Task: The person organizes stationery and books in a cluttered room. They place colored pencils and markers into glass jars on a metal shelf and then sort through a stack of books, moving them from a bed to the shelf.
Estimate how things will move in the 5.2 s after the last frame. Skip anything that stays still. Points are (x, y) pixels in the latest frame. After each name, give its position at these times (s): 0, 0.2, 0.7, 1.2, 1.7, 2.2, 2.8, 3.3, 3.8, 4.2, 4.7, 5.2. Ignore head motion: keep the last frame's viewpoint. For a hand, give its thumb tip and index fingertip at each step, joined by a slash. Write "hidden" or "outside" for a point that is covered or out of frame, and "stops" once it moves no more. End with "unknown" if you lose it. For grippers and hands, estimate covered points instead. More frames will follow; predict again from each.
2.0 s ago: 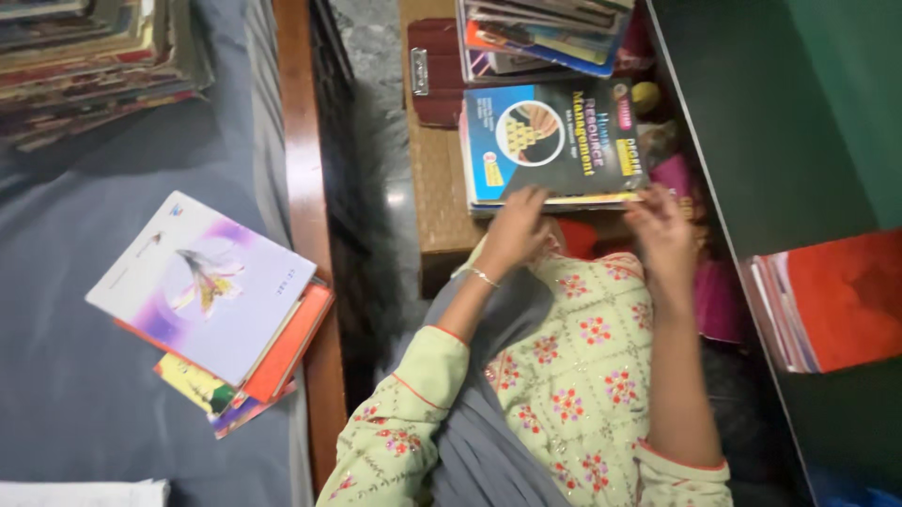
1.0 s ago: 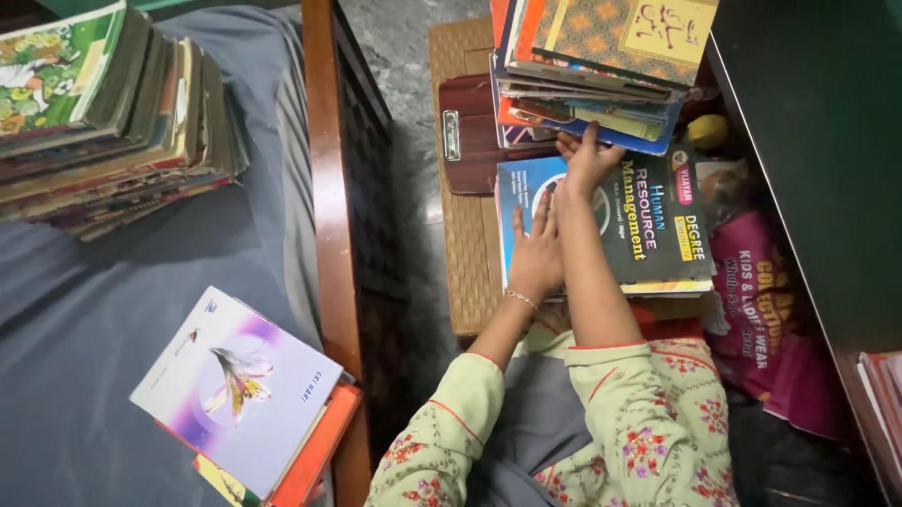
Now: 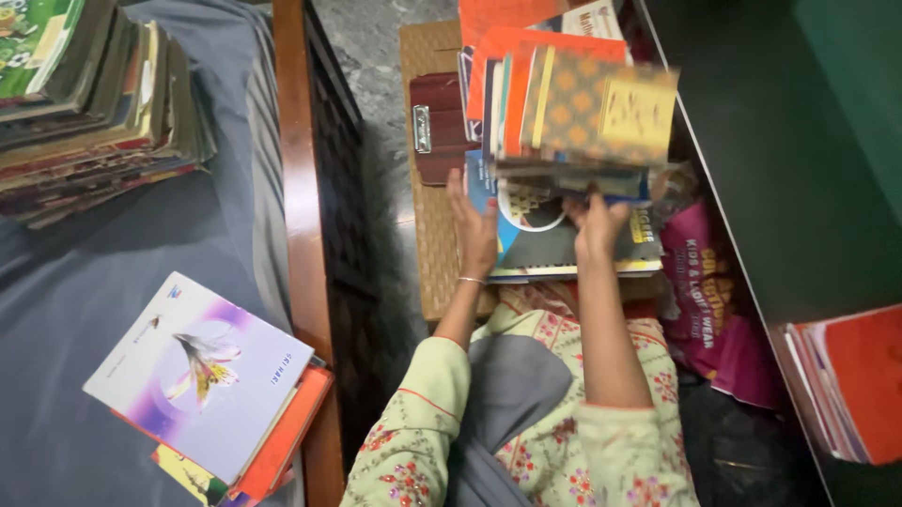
stack of assorted small books: (571, 134) (577, 233) (598, 252) (601, 228) (613, 215) stops
yellow and brown patterned book: (602, 107) (612, 210) (639, 235) (660, 174) stops
blue Urdu booklet: (606, 190) (625, 272) (659, 287) (761, 356) (862, 446) outside (879, 405) outside outside outside outside outside
blue cloth: hidden hidden outside outside outside outside (781, 497) hidden hidden hidden hidden hidden
stack of notebooks with red cover: (853, 383) (853, 383) (853, 383) (853, 383) (853, 383) (853, 383) (853, 383) (853, 383) outside outside (895, 215) (895, 215)
left hand: (493, 197)/(454, 170) (503, 236)/(470, 200) (598, 310)/(620, 281) (589, 276)/(610, 239) (766, 409)/(768, 389) (791, 416)/(793, 399) (772, 383)/(767, 360) (852, 388)/(858, 367) (776, 417)/(804, 380) (794, 423)/(817, 390) (781, 403)/(788, 381) (777, 420)/(818, 397)
right hand: (592, 187)/(602, 182) (608, 264)/(609, 255) (613, 284)/(647, 268) (776, 362)/(793, 337) outside outside (847, 502)/(868, 485) (899, 436)/outside outside outside outside (835, 369)/(880, 364)

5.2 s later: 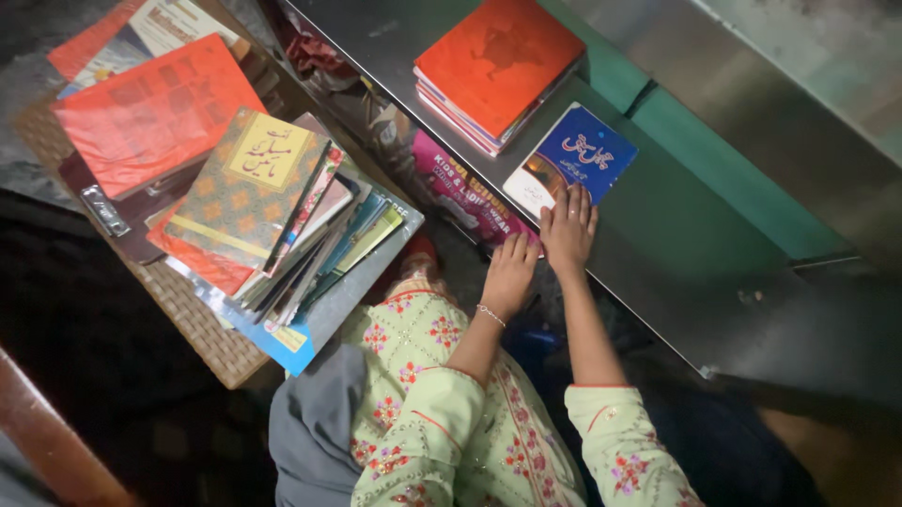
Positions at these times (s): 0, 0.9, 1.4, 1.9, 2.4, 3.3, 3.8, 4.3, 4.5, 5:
stack of assorted small books: (275, 225) (275, 225) (275, 225) (275, 225) (275, 225) (275, 225) (275, 225) (258, 238) (260, 240) (256, 247)
yellow and brown patterned book: (248, 187) (246, 215) (418, 238) (600, 163) (494, 180) (250, 200) stops
blue Urdu booklet: (569, 166) (543, 200) stops
bunch of thin booklets and papers: hidden hidden hidden hidden hidden (334, 258) (334, 258) (328, 259) (331, 258) (423, 308)
left hand: (528, 275)/(534, 240) (287, 262)/(259, 239) (450, 287)/(434, 266) (512, 306)/(519, 273) (484, 288)/(455, 257) (255, 320)/(242, 317) (269, 307)/(242, 306) (295, 302)/(281, 306) (291, 304)/(277, 310) (283, 308)/(260, 312)
right hand: (545, 209)/(564, 185) (336, 287)/(335, 257) (461, 263)/(433, 264) (602, 184)/(598, 183) (524, 215)/(521, 210) (354, 289)/(349, 279) (348, 290)/(354, 271) (305, 282)/(310, 273) (304, 282)/(307, 268) (448, 311)/(443, 287)

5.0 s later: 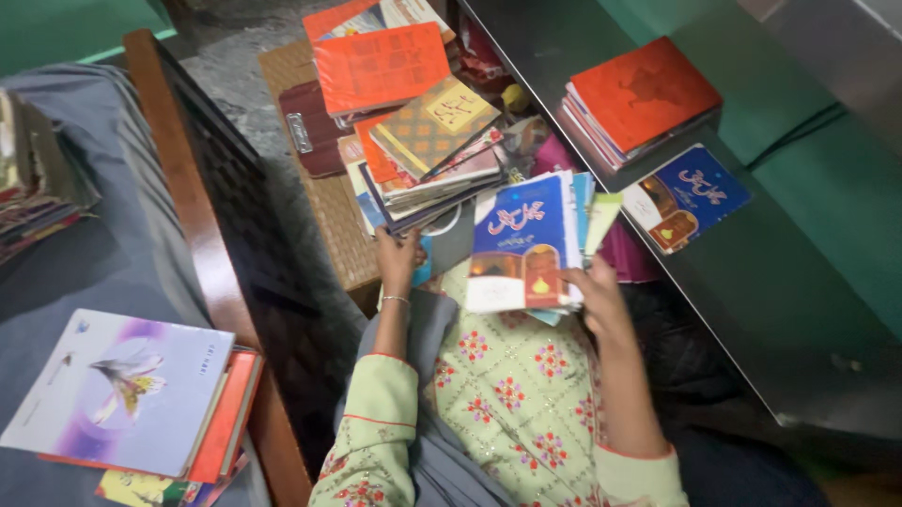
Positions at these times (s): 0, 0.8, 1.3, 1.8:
stack of assorted small books: (430, 162) (399, 165) stops
blue Urdu booklet: (519, 244) (441, 154) (446, 159) (439, 190)
bunch of thin booklets and papers: (571, 232) (495, 154) stops
left hand: (415, 230)/(396, 227) (379, 240)/(356, 223) (428, 199)/(389, 176) (419, 239)/(388, 210)
right hand: (562, 272)/(562, 252) (480, 197)/(480, 188) (523, 224)/(527, 210) (494, 237)/(491, 227)

